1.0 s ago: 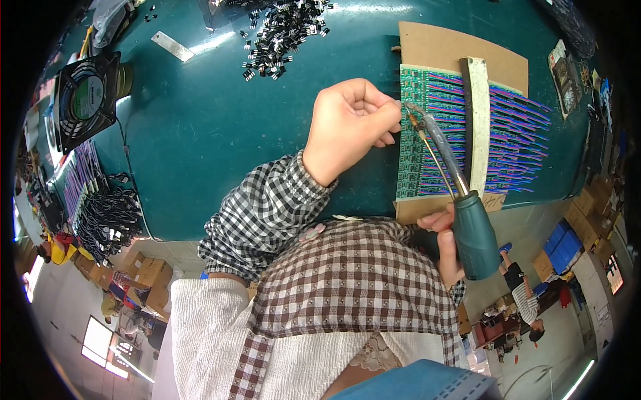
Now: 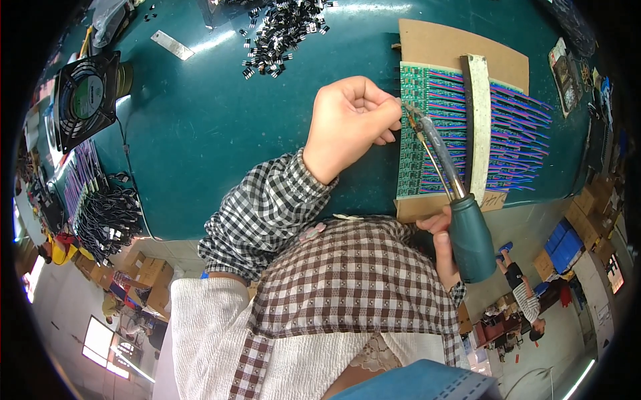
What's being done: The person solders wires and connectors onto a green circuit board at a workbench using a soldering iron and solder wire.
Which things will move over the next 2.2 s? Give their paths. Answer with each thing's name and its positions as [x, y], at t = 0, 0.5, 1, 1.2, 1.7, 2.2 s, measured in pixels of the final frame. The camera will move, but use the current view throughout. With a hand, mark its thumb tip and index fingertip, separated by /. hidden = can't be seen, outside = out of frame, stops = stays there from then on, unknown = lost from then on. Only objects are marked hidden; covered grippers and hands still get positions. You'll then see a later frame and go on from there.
right hand: [434, 232]/[433, 221] [441, 239]/[445, 207] [442, 236]/[446, 205] [441, 236]/[445, 203] [437, 232]/[442, 205] [444, 235]/[447, 207]

